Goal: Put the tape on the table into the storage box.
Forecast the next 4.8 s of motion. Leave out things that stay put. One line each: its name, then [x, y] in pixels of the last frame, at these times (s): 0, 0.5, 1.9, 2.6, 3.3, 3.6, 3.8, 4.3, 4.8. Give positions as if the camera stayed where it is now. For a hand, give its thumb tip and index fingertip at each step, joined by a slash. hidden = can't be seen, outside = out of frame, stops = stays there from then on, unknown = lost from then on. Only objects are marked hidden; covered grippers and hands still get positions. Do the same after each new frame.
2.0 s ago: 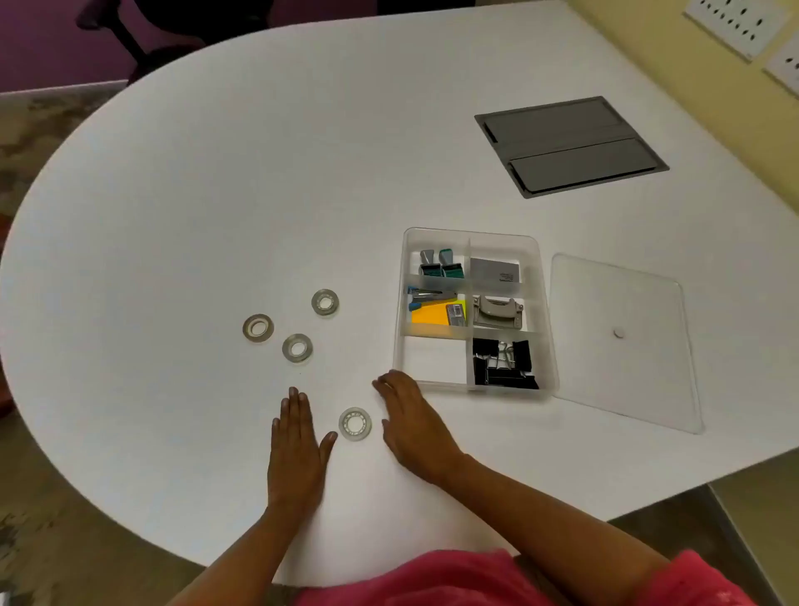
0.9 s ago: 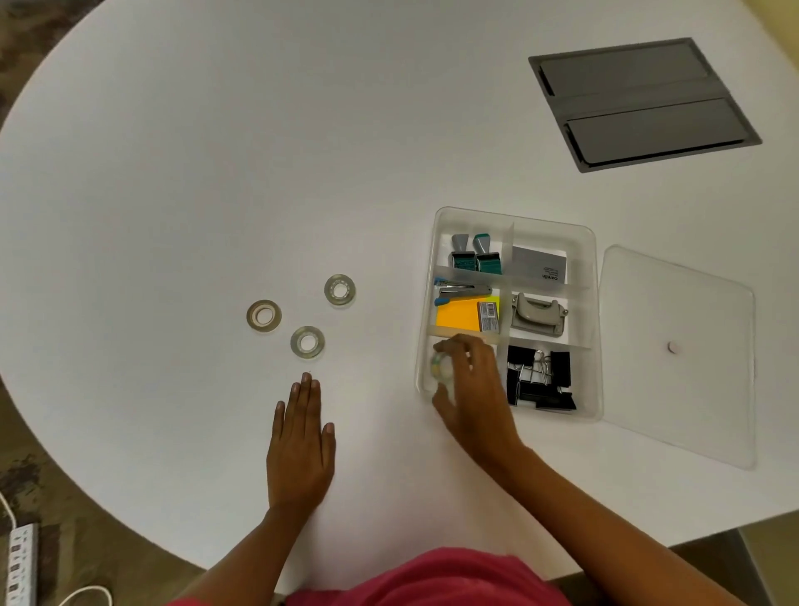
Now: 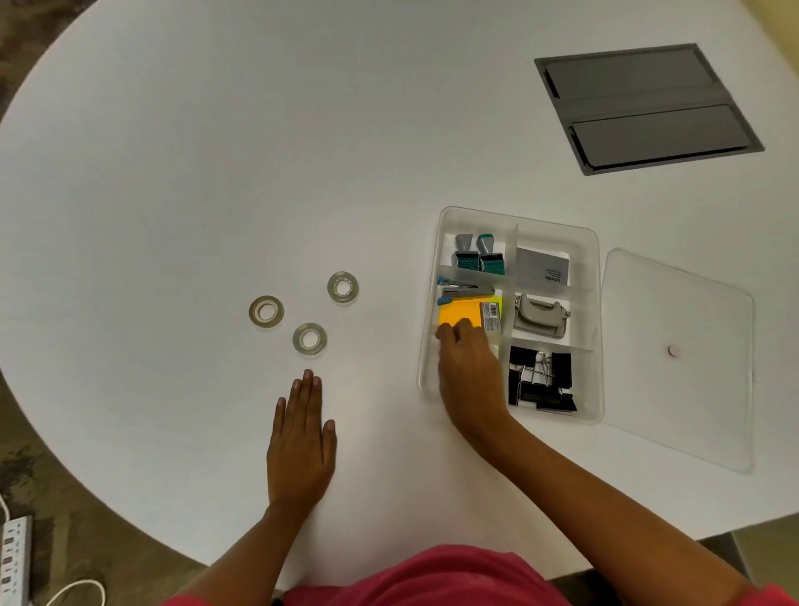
clear tape roll: [310, 339] [306, 338] [441, 353] [442, 352] [443, 347] stops
brownish tape roll: [266, 311] [266, 311] [266, 311] [291, 301] [475, 363] stops
clear tape roll: [342, 286] [342, 286] [342, 286] [342, 286] [342, 286] [342, 286] [350, 285] [373, 282] [453, 337]
left hand: [324, 422]/[313, 381] [326, 422]/[312, 380] [322, 408]/[305, 370] [305, 313]/[294, 292] [475, 381]/[478, 343] [467, 335]/[465, 314] [378, 296]/[360, 254] [391, 294]/[367, 269] [455, 340]/[439, 315]
right hand: [457, 367]/[450, 345] [320, 351]/[297, 317] [450, 364]/[447, 355] [450, 366]/[438, 356] [521, 375]/[517, 364] [521, 364]/[517, 360] [521, 364]/[517, 359] [497, 364]/[505, 352] [442, 352]/[454, 317]

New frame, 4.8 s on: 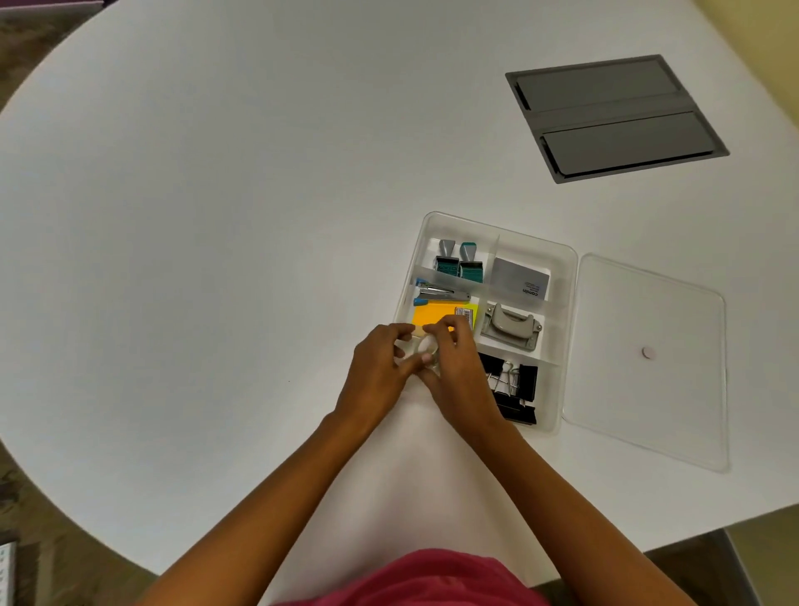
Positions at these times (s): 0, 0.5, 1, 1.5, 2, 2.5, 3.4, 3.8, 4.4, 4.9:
clear tape roll: [424, 346] [406, 363] [407, 375] [407, 375] [407, 375] [407, 375] [408, 374] [410, 358] [415, 350] [416, 351]
left hand: [425, 349]/[410, 325] [380, 357]/[384, 349] [380, 358]/[386, 350] [380, 358]/[386, 350] [381, 356]/[384, 349] stops
right hand: [414, 362]/[424, 327] [401, 388]/[414, 364] [454, 378]/[441, 371] [471, 377]/[469, 371] [436, 356]/[459, 358] [445, 368]/[457, 362] [428, 387]/[416, 377] [422, 382]/[421, 369] [442, 366]/[433, 353] [408, 365]/[426, 347]

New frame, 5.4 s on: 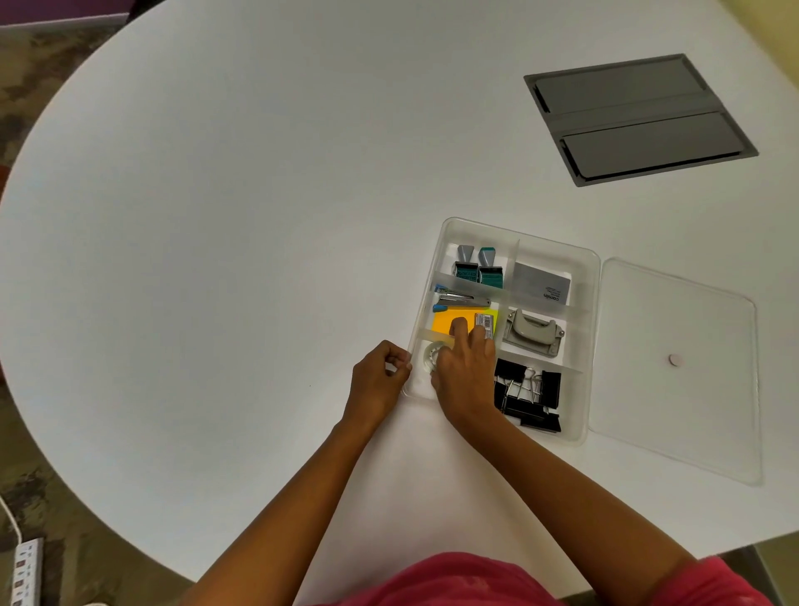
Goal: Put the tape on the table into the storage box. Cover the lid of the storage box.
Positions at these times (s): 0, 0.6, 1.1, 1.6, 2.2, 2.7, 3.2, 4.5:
clear plastic lid: [674, 360] [674, 360] [674, 360] [674, 360] [674, 360] [674, 360] [675, 360] [651, 240]
left hand: [407, 360]/[405, 358] [407, 361]/[408, 358] [405, 362]/[405, 361] [406, 360]/[405, 360] [407, 362]/[407, 363] [403, 367]/[406, 371] [397, 380]/[400, 385] [394, 382]/[398, 386]
right hand: [443, 369]/[449, 364] [475, 380]/[486, 370] [483, 383]/[487, 374] [434, 385]/[447, 347] [446, 370]/[463, 351] [629, 388]/[641, 382] [590, 423]/[593, 428] outside

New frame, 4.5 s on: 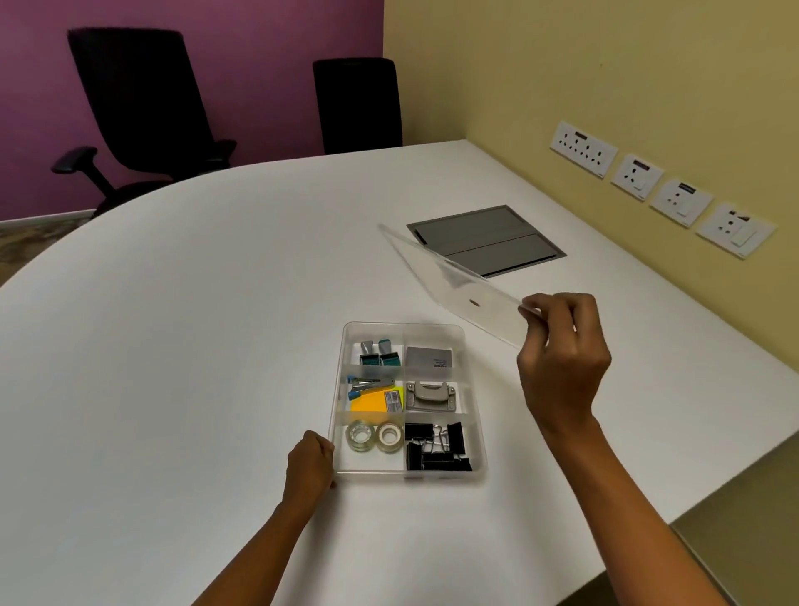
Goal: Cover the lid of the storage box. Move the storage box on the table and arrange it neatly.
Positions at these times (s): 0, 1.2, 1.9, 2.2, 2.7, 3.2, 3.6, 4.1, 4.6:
clear plastic lid: [472, 300] [409, 394] [409, 387] [401, 384] [406, 388] [405, 389] [405, 391] [406, 397] [406, 407]
left hand: [324, 448]/[328, 451] [339, 472]/[332, 460] [336, 464]/[334, 466] [333, 468]/[333, 466] [335, 465]/[333, 468] [332, 464]/[329, 478] [342, 438]/[331, 449] [344, 352]/[335, 361] [348, 325]/[339, 338]
right hand: [544, 302]/[540, 301] [475, 459]/[494, 459] [478, 444]/[483, 456] [472, 433]/[489, 436] [477, 456]/[483, 465] [480, 456]/[486, 466] [475, 436]/[488, 451] [457, 364]/[468, 374] [450, 332]/[456, 334]

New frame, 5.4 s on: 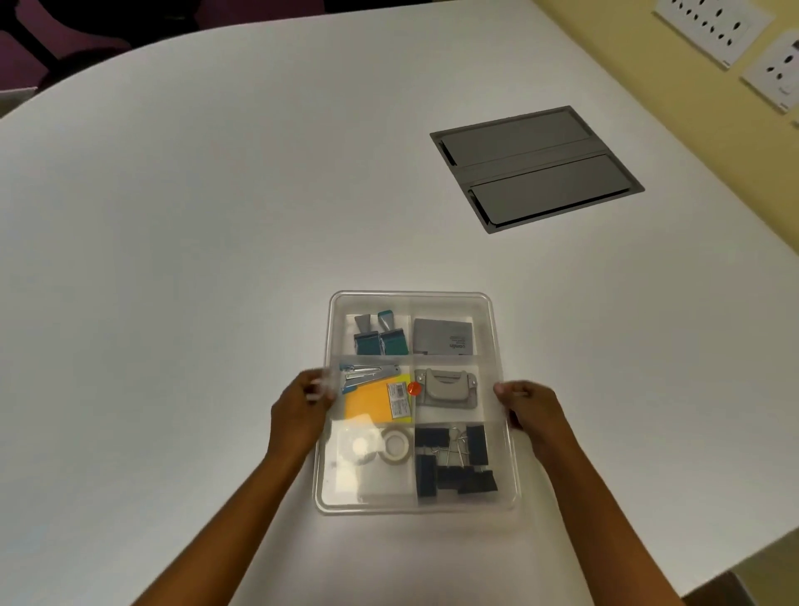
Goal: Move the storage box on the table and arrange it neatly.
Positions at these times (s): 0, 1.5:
left hand: [333, 389]/[328, 372] [357, 397]/[327, 355]
right hand: [494, 388]/[496, 397] [460, 391]/[490, 345]

